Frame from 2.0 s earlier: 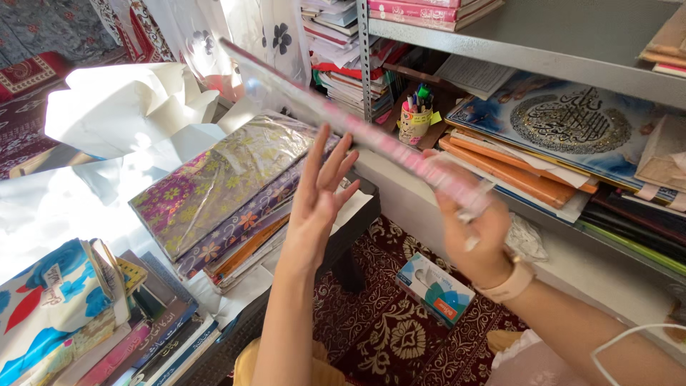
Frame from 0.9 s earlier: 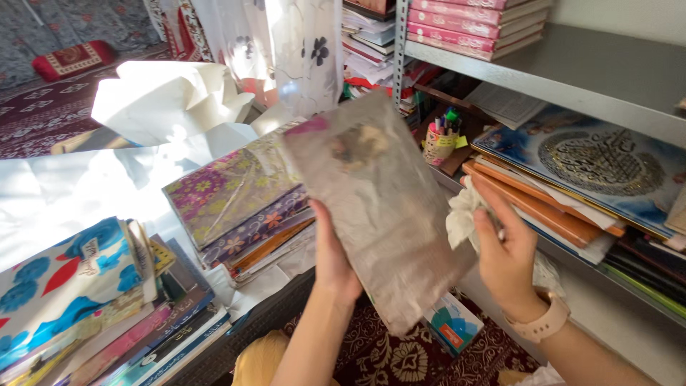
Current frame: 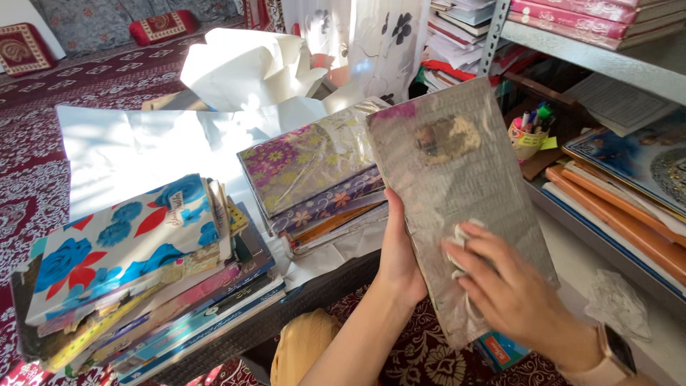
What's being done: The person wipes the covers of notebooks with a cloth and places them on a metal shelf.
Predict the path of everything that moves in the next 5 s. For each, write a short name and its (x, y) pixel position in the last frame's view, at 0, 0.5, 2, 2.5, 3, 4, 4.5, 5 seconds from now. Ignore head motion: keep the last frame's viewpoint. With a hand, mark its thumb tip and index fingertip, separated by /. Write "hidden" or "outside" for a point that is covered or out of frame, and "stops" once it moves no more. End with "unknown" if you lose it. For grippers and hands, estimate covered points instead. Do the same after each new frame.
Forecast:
silver-grey covered notebook: (461, 204) (484, 210) (518, 269) (502, 244) (501, 233) (459, 174) (394, 157) (390, 158)
white wiping cloth: (461, 249) (490, 205) (497, 165) (524, 141) (548, 163) (456, 186) (445, 234) (437, 259)
left hand: (386, 189)/(448, 182) (436, 195)/(486, 200) (471, 222)/(503, 228) (453, 210)/(486, 220) (445, 204)/(485, 211) (399, 189)/(444, 181) (329, 174)/(374, 149) (324, 181)/(363, 152)
right hand: (459, 283)/(448, 246) (480, 251)/(483, 207) (487, 224)/(491, 158) (498, 208)/(509, 144) (549, 173)/(565, 122) (442, 252)/(452, 190) (459, 273)/(443, 236) (460, 285)/(437, 265)

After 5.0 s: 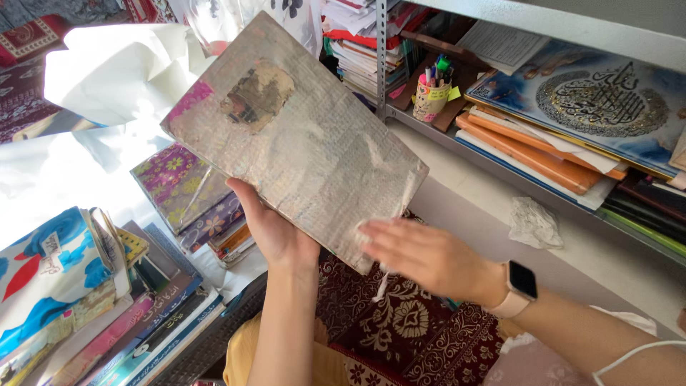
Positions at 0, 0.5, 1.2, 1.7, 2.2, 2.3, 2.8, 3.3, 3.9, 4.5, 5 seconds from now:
silver-grey covered notebook: (298, 145) (400, 210) (343, 154) (403, 210) (346, 103) (365, 89) (404, 72) (371, 73) (432, 128) (459, 179) (483, 162)
white wiping cloth: (367, 236) (454, 149) (432, 174) (489, 145) (458, 158) (484, 141) (515, 149) (442, 216) (436, 165) (465, 159) (500, 137)
left hand: (230, 184)/(270, 145) (332, 182)/(379, 171) (318, 178)/(337, 160) (384, 214)/(386, 199) (337, 127)/(329, 113) (352, 122)/(343, 106) (427, 127)/(422, 132) (395, 129)/(383, 120) (425, 183)/(431, 134) (431, 222)/(433, 197) (431, 222)/(464, 171)
right hand: (393, 254)/(367, 242) (462, 159)/(448, 131) (431, 202)/(435, 159) (486, 142)/(482, 124) (452, 166)/(440, 164) (481, 149)/(466, 139) (516, 151)/(499, 145) (444, 211)/(437, 216) (443, 179)/(451, 138) (462, 150)/(498, 92) (503, 124)/(546, 75)

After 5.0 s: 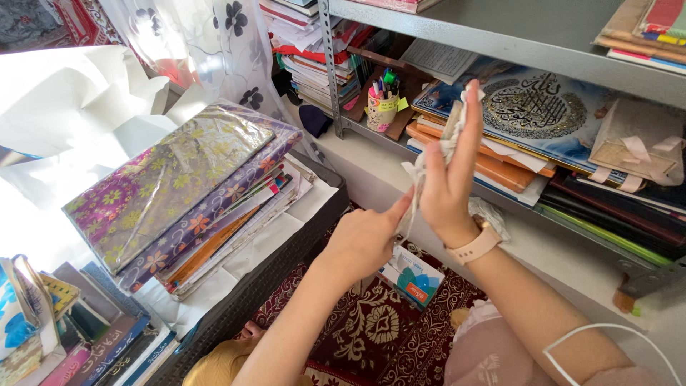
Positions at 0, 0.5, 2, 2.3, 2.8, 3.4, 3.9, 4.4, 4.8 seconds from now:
silver-grey covered notebook: (427, 177) (435, 192) (330, 149) (375, 159) (377, 179) (393, 191) (389, 186) (351, 185) (304, 170)
white wiping cloth: (434, 155) (515, 135) (369, 192) (420, 158) (430, 159) (424, 148) (371, 194) (390, 143) (352, 191)
left hand: (385, 237)/(410, 187) (375, 252)/(398, 206) (334, 204)/(320, 172) (363, 220)/(350, 199) (349, 192)/(343, 181) (368, 210)/(368, 194) (367, 213)/(367, 197) (335, 182)/(334, 177) (275, 173)/(279, 168)
right hand: (436, 144)/(466, 99) (554, 96)/(518, 128) (370, 211)/(361, 177) (410, 172)/(415, 135) (413, 167)/(420, 138) (434, 154)/(424, 145) (392, 203)/(380, 199) (377, 200)/(387, 148) (361, 215)/(348, 184)

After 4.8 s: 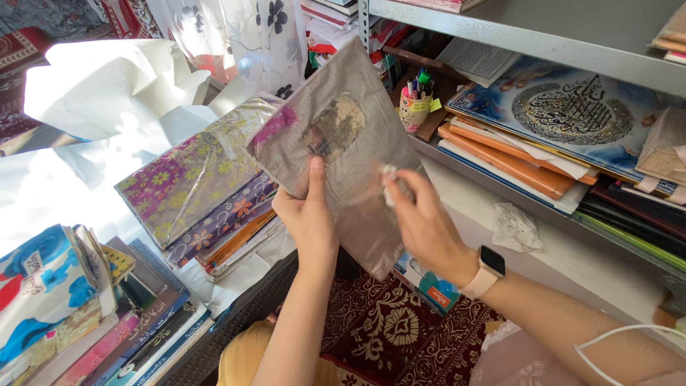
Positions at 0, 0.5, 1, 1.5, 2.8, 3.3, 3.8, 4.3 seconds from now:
silver-grey covered notebook: (345, 161) (367, 166) (323, 140) (358, 107) (372, 129) (381, 134) (388, 141) (363, 147)
white wiping cloth: (390, 184) (438, 158) (445, 210) (448, 205) (460, 158) (450, 164) (397, 231) (404, 183)
left hand: (318, 162)/(320, 158) (338, 163)/(340, 167) (266, 149)/(266, 134) (393, 195)/(385, 162) (374, 166)/(384, 165) (388, 165)/(397, 164) (397, 167)/(404, 177) (394, 186)/(399, 182)
right hand: (397, 208)/(386, 177) (433, 164)/(431, 144) (437, 171)/(423, 172) (470, 146)/(451, 147) (456, 181)/(449, 157) (457, 176)/(451, 157) (422, 232)/(416, 223) (429, 212)/(400, 182)

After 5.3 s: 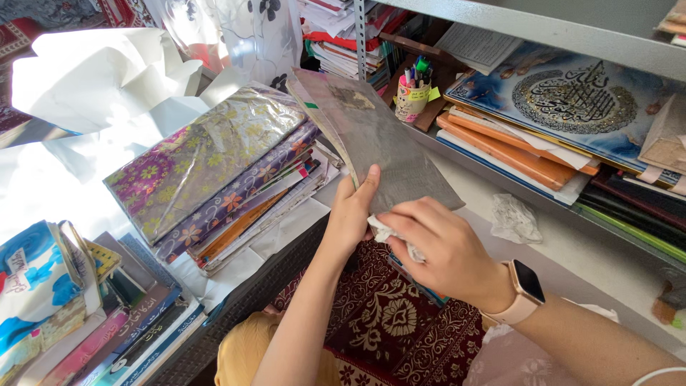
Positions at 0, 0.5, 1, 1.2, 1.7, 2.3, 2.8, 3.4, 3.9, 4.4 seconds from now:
silver-grey covered notebook: (373, 145) (386, 146) (470, 162) (528, 141) outside outside outside outside outside outside
white wiping cloth: (391, 234) (421, 196) (571, 213) (626, 214) outside outside outside outside outside outside
left hand: (374, 166)/(378, 178) (389, 188)/(398, 192) (395, 195)/(401, 174) (410, 158)/(436, 155) outside outside outside outside outside (648, 84)/(664, 6)
right hand: (390, 239)/(381, 216) (421, 198)/(407, 178) (541, 183)/(535, 200) (594, 174)/(576, 188) outside outside outside outside outside outside

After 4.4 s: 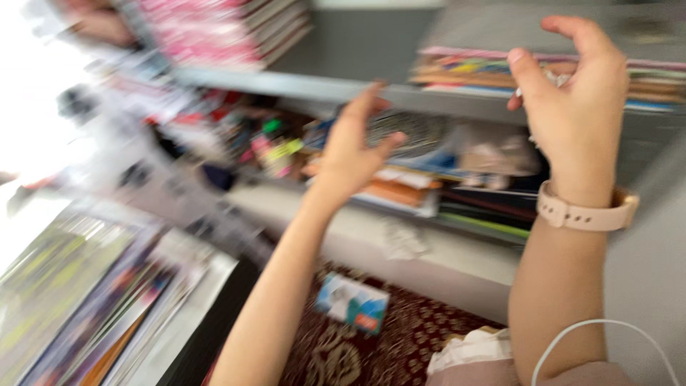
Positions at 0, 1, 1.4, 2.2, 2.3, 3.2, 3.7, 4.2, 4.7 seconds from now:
white wiping cloth: (549, 81) (216, 194) (223, 194) outside outside (219, 226) (180, 245) (172, 283) (182, 241)
magenta notebook with yellow flowers: hidden (105, 248) (102, 268) (198, 260) (211, 258) (256, 281) (268, 289) (266, 285) (272, 294)
left hand: (401, 140)/(382, 83) (124, 320)/(80, 268) (63, 333)/(33, 300) (75, 330)/(135, 286) (84, 327)/(146, 280) (179, 319)/(205, 283) (173, 312)/(224, 284) (166, 313)/(208, 285) (181, 311)/(229, 281)
right hand: (516, 53)/(541, 24) (189, 204)/(197, 191) (197, 173)/(216, 172) outside outside (234, 236)/(201, 204) (199, 257)/(186, 250) (195, 286)/(168, 283) (209, 262)/(172, 251)

